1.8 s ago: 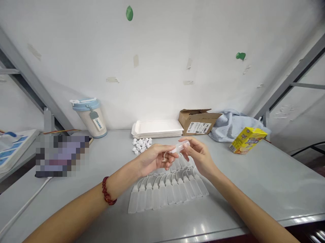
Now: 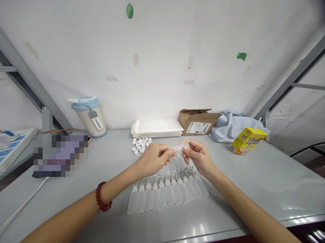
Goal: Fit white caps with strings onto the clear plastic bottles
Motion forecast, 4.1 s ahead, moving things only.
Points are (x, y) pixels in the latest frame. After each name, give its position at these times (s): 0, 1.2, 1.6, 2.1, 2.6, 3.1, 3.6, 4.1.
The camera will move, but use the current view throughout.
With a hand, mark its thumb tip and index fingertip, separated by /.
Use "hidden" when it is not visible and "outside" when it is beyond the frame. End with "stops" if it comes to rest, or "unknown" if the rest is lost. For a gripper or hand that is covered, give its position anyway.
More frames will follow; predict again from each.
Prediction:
clear plastic bottle with string: (180, 148) (183, 138) (183, 139) (183, 142) stops
clear plastic bottle with string: hidden (193, 161) (193, 161) (193, 161) (193, 161) (193, 160) (182, 150) (169, 167)
small white cap: hidden hidden hidden hidden (152, 146) (151, 148) (155, 153) (160, 157)
left hand: (176, 150)/(170, 163) (145, 143)/(148, 147) (151, 152)/(158, 152) (151, 154)/(157, 154) (151, 149)/(154, 148) (150, 147)/(152, 146) (157, 152)/(157, 151) (161, 155)/(162, 156)
right hand: (183, 147)/(181, 148) (185, 140)/(182, 137) (185, 141)/(181, 135) (189, 144)/(189, 147) (190, 155)/(194, 158) (192, 159)/(196, 161) (179, 149)/(179, 150) (168, 167)/(161, 164)

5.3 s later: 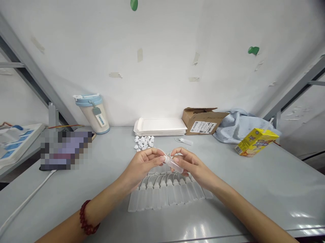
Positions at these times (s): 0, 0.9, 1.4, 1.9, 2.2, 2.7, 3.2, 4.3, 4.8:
clear plastic bottle with string: (175, 166) (174, 166) (175, 167) (175, 167) (172, 159) stops
left hand: (165, 157)/(165, 157) (166, 163)/(167, 161) (167, 160)/(165, 169) (167, 164)/(170, 164) (166, 159)/(166, 162) (164, 156)/(167, 169) (168, 163)/(166, 167) (167, 160)/(165, 175) (166, 166)/(163, 175)

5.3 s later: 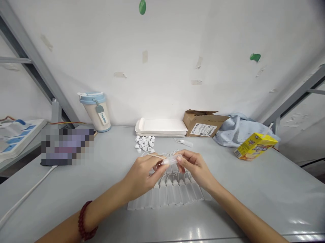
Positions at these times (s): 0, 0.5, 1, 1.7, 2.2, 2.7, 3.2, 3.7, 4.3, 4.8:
clear plastic bottle with string: (172, 160) (173, 161) (174, 161) (173, 164) (183, 143) (189, 137) (190, 140) stops
small white cap: (166, 162) (165, 162) (166, 164) (167, 167) (177, 143) (184, 135) (184, 138) hidden hidden hidden
left hand: (165, 165)/(167, 166) (167, 160)/(163, 174) (166, 165)/(162, 172) (167, 172)/(164, 174) (154, 155)/(158, 154) (151, 156)/(157, 155) (153, 157)/(157, 156) (155, 154)/(159, 148) (154, 149)/(153, 149) (155, 150)/(154, 147)
right hand: (177, 156)/(174, 162) (174, 162)/(170, 159) (176, 162)/(172, 165) (175, 157)/(186, 168) (187, 142)/(187, 150) (192, 139)/(191, 134) (192, 141)/(191, 135) (189, 148)/(188, 148) (191, 160)/(193, 159) (191, 160)/(194, 161)

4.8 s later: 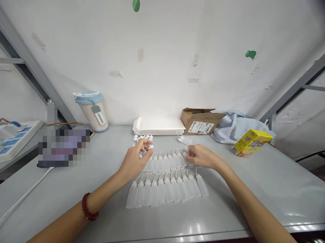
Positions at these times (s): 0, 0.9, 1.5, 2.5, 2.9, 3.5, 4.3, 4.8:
clear plastic bottle with string: (187, 159) (181, 148) (169, 157) (172, 161) stops
small white cap: (151, 146) (156, 151) (161, 155) (163, 159) stops
left hand: (152, 148)/(151, 146) (157, 151)/(158, 149) (161, 155)/(164, 153) (163, 160)/(166, 162) (164, 157)/(166, 163) (163, 164)/(166, 162) stops
right hand: (189, 158)/(192, 159) (179, 150)/(182, 151) (172, 158)/(165, 161) (172, 155)/(168, 157) stops

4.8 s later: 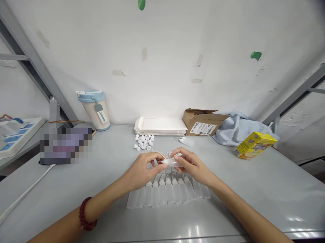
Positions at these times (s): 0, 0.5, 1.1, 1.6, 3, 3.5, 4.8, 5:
clear plastic bottle with string: (174, 163) (174, 163) (174, 163) (174, 163) (172, 160) (172, 162) (188, 142) (189, 142)
small white cap: (165, 162) (165, 162) (166, 163) (166, 163) (166, 162) (166, 165) (183, 140) (184, 139)
left hand: (166, 164)/(168, 165) (166, 163)/(168, 165) (167, 162)/(167, 168) (167, 163)/(168, 167) (167, 164)/(166, 173) (168, 166)/(161, 181) (145, 146)/(147, 148) (145, 147)/(146, 150)
right hand: (176, 156)/(172, 160) (175, 155)/(169, 161) (176, 155)/(170, 163) (175, 156)/(172, 162) (175, 159)/(170, 158) (176, 159)/(171, 161) (188, 146)/(187, 142) (191, 146)/(190, 143)

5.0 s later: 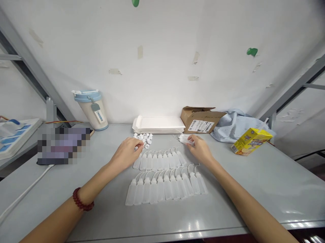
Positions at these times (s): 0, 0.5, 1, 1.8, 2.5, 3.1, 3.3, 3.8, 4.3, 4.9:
clear plastic bottle with string: (182, 159) (182, 159) (182, 159) (182, 158) (180, 146) (179, 149) (178, 151) (168, 156) (169, 159) (171, 163)
small white cap: hidden hidden hidden hidden hidden (141, 139) (147, 143) (160, 154) (162, 156) (164, 160)
left hand: (142, 145)/(144, 148) (141, 146)/(147, 146) (133, 151)/(149, 146) (141, 148)/(147, 145) (138, 146)/(142, 147) (139, 142)/(142, 147) (145, 144)/(146, 151) (156, 155)/(157, 160) (158, 157)/(160, 162) (163, 158)/(163, 165)
right hand: (189, 144)/(188, 141) (191, 142)/(190, 138) (181, 152)/(184, 156) (180, 153)/(187, 158) (180, 147)/(184, 151) (177, 148)/(180, 152) (176, 150)/(179, 153) (171, 157)/(168, 163) (171, 155)/(170, 165) (171, 157)/(168, 161)

